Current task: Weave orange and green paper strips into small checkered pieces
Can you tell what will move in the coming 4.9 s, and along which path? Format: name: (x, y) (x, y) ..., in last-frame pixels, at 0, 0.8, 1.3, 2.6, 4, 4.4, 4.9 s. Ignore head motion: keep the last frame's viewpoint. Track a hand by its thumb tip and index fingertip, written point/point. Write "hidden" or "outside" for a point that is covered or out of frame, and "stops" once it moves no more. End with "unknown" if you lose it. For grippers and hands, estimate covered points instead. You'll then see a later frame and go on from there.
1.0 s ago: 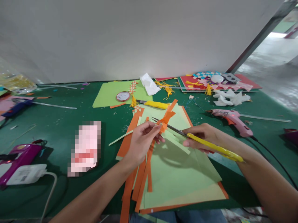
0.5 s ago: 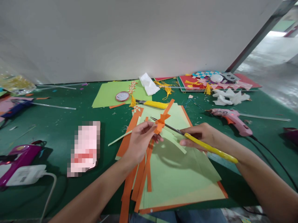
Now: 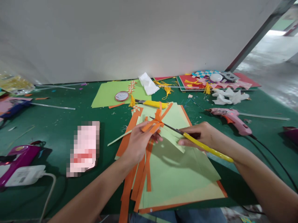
scissors with yellow and red handles: (187, 136) (196, 118) (198, 115) (198, 133) (199, 134) (197, 138) (194, 135)
woven orange and green paper piece: (158, 126) (165, 128) (169, 131) (156, 124) (157, 127) (160, 128) (155, 133)
left hand: (161, 125)/(160, 128) (168, 129)/(163, 129) (157, 120)/(167, 131) (154, 120)/(149, 114) (156, 122)/(151, 123) (161, 125)/(152, 125) (158, 123)/(152, 123)
right hand: (178, 144)/(179, 142) (183, 126)/(182, 117) (184, 126)/(185, 113) (190, 142)/(184, 133) (191, 143)/(186, 137) (187, 148)/(194, 148) (181, 141)/(188, 144)

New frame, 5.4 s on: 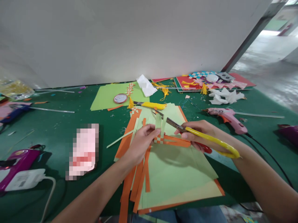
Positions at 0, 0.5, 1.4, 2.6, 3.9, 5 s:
scissors with yellow and red handles: (190, 131) (191, 131) (197, 134) (192, 134) (186, 136) (186, 137)
woven orange and green paper piece: (159, 138) (162, 139) (158, 132) (153, 129) stops
left hand: (161, 128)/(158, 133) (164, 131)/(160, 131) (160, 129)/(156, 128) (155, 123)/(149, 123) (157, 125)/(157, 131) (160, 125)/(157, 130)
right hand: (179, 136)/(178, 137) (182, 136)/(181, 139) (189, 144)/(191, 143) (184, 143)/(185, 141) (177, 144)/(182, 143) (176, 145)/(186, 145)

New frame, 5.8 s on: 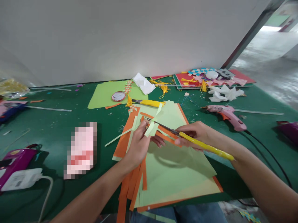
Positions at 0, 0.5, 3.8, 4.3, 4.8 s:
scissors with yellow and red handles: (183, 136) (183, 136) hidden hidden (199, 133)
left hand: (157, 127)/(156, 128) (157, 127)/(155, 131) (162, 132)/(154, 124) stops

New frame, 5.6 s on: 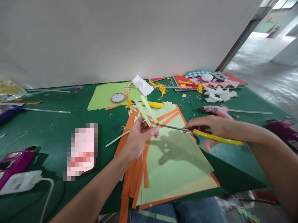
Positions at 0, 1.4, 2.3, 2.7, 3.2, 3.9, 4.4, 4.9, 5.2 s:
scissors with yellow and red handles: (196, 131) (182, 117) (186, 113) (187, 113) (187, 113) (209, 106) (209, 142) (189, 134) (188, 133)
woven orange and green paper piece: (154, 124) (162, 126) (161, 126) (161, 128) (163, 128) (156, 125) (154, 121) stops
left hand: (160, 128)/(153, 123) (165, 133)/(163, 129) (164, 129)/(160, 130) (154, 124)/(163, 134) (160, 129)/(161, 125) (160, 126)/(157, 129) stops
right hand: (200, 149)/(185, 131) (171, 123)/(173, 116) (174, 125)/(179, 113) (175, 127)/(180, 115) (175, 121)/(181, 112) (211, 103)/(199, 105) (203, 156)/(196, 145) (182, 147)/(183, 140) (180, 147)/(183, 141)

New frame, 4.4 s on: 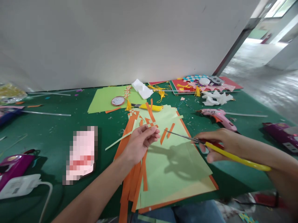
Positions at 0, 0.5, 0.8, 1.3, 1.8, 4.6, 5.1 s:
scissors with yellow and red handles: (207, 144) (188, 136) (186, 136) (185, 136) (185, 136) (186, 154) (187, 154)
woven orange and green paper piece: (153, 125) (153, 125) (153, 125) (153, 125) (153, 125) (129, 116) (121, 114)
left hand: (157, 128)/(154, 130) (158, 128)/(155, 130) (158, 128)/(155, 131) (158, 128)/(156, 131) (158, 127)/(156, 130) (130, 116)/(131, 120) (124, 114)/(125, 118)
right hand: (201, 159)/(195, 147) (181, 149)/(182, 143) (178, 150)/(182, 143) (178, 149)/(179, 141) (178, 148)/(179, 140) (189, 155)/(179, 146) (149, 121)/(147, 118)

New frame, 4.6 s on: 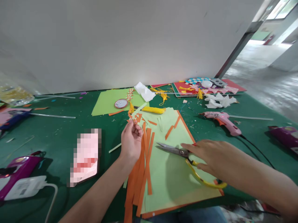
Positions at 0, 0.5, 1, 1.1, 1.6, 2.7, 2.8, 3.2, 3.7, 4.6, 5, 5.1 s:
woven orange and green paper piece: (133, 119) (125, 117) (136, 118) (138, 118) (147, 121) (148, 124) (148, 124) (149, 124) (167, 133) (168, 142) (166, 140) (163, 137)
short orange paper offcut: (169, 132) (169, 132) (169, 132) (169, 132) (169, 132) (175, 133) (177, 132) (186, 128) (182, 125) hidden hidden hidden
left hand: (134, 119)/(135, 123) (127, 117)/(129, 121) (138, 119)/(139, 123) (139, 119)/(140, 124) (145, 121)/(146, 127) (147, 122)/(147, 127) (146, 122)/(147, 127) (148, 123)/(149, 127) (164, 134)/(166, 143) (168, 139)/(167, 146) (165, 135)/(161, 146) (163, 133)/(160, 141)
right hand: (193, 159)/(183, 149) (152, 124)/(149, 121) (154, 118)/(152, 118) (155, 115)/(154, 116) (164, 119)/(162, 120) (174, 134)/(170, 130) (173, 139)/(168, 134) (188, 128)/(185, 129) (175, 137)/(171, 136) (170, 135)/(170, 138) (173, 132)/(174, 135) (178, 134)/(177, 133)

